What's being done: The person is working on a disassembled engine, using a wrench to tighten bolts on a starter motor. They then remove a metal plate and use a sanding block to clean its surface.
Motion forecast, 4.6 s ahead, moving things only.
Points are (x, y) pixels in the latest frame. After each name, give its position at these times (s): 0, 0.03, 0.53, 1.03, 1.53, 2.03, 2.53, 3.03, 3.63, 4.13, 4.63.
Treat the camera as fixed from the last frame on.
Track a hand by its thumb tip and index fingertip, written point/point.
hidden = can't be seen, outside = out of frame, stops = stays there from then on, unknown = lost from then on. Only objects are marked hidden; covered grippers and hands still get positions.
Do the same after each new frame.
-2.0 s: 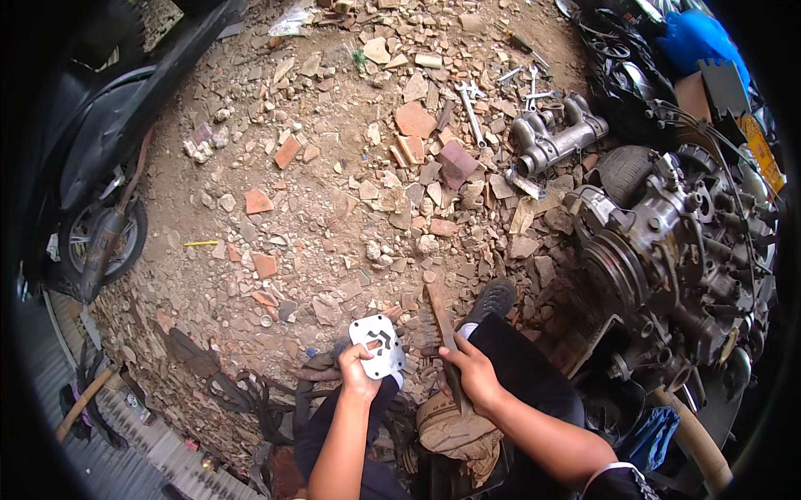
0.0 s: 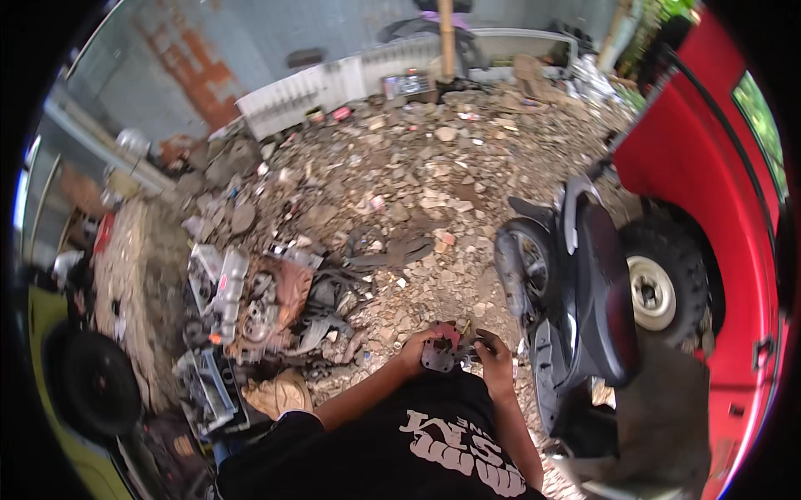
silver metal plate with holes: (439, 349) (436, 343) (377, 261) (353, 178) (306, 153) (296, 173) (317, 171) (321, 169) (335, 163) (355, 156) (409, 152)
reddish folded sandpaper: hidden hidden (292, 211) (292, 211) (292, 211) (292, 211) (292, 211) (300, 190) (306, 179) (317, 161) (373, 165)
left hand: (437, 332)/(451, 328) (432, 330)/(446, 326) (369, 253)/(375, 246) (346, 175)/(351, 172) (288, 166)/(291, 156) (287, 183)/(292, 177) (314, 182)/(320, 179) (315, 179)/(320, 175) (290, 164)/(289, 162) (365, 163)/(354, 172) (425, 153)/(413, 173)
right hand: (476, 345)/(476, 332) (471, 340)/(470, 328) (385, 259)/(377, 242) (360, 154)/(359, 153) (298, 122)/(298, 126) (301, 142)/(303, 146) (298, 200)/(297, 199) (304, 191)/(304, 189) (273, 151)/(281, 153) (321, 162)/(316, 177) (369, 179)/(383, 182)

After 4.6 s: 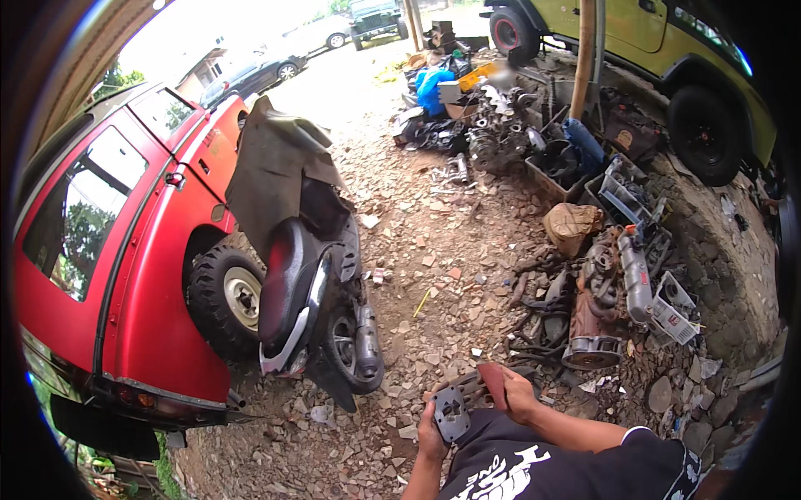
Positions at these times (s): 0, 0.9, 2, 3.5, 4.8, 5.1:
silver metal plate with holes: (451, 414) (361, 339) (409, 142) (441, 93) (482, 100) (470, 100)
reddish folded sandpaper: (493, 385) (363, 294) (402, 123) (449, 74) (489, 79) (475, 78)
left hand: (429, 404)/(448, 388) (338, 332)/(360, 319) (397, 136)/(414, 134) (446, 88)/(455, 92) (478, 92)/(491, 97) (463, 93)/(476, 97)
right hand: (496, 369)/(481, 373) (367, 308)/(362, 297) (403, 137)/(399, 129) (443, 83)/(448, 80) (483, 87)/(485, 84) (470, 86)/(470, 86)

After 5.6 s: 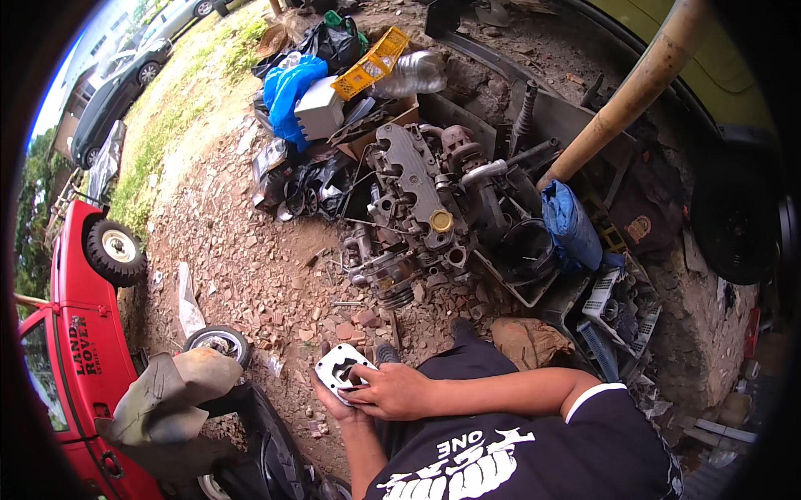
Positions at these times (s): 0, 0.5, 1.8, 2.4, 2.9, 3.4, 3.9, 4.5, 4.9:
silver metal plate with holes: (345, 372) (389, 420) (438, 428) (430, 387) (431, 400) (437, 406) (457, 432) (430, 424) (433, 427)
reddish folded sandpaper: (354, 389) (420, 439) (430, 434) (426, 385) (426, 382) (431, 397) (444, 401) (429, 422) (435, 428)
left hand: (312, 367)/(330, 343) (347, 435)/(348, 401) (422, 442)/(421, 421) (415, 401)/(418, 383) (420, 415)/(417, 399) (428, 423)/(418, 407) (449, 453)/(435, 435) (420, 445)/(408, 431) (424, 448)/(407, 432)
right hand: (362, 403)/(347, 392) (432, 444)/(407, 448) (438, 438)/(426, 437) (429, 388)/(421, 387) (430, 387)/(426, 385) (436, 401)/(428, 402) (448, 404)/(442, 409) (432, 422)/(426, 431) (439, 427)/(433, 436)

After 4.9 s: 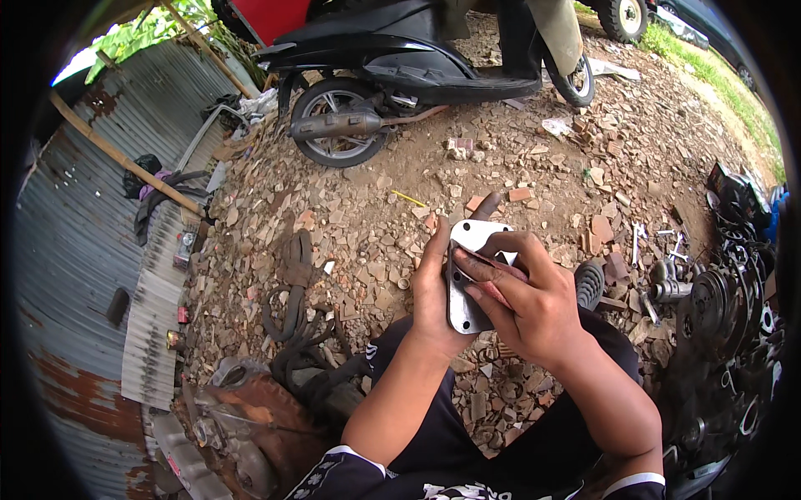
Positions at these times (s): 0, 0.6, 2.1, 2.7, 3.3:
silver metal plate with holes: (482, 275) (466, 281) (437, 268) (457, 275) (462, 277)
reddish folded sandpaper: (488, 275) (467, 284) (541, 273) (534, 276) (538, 281)
left hand: (435, 215)/(494, 202) (430, 222)/(488, 214) (383, 229)/(430, 202) (409, 229)/(458, 211) (412, 230)/(462, 213)
right hand: (478, 290)/(466, 256) (460, 309)/(448, 281) (562, 248)/(524, 236) (558, 260)/(520, 249) (532, 288)/(514, 259)

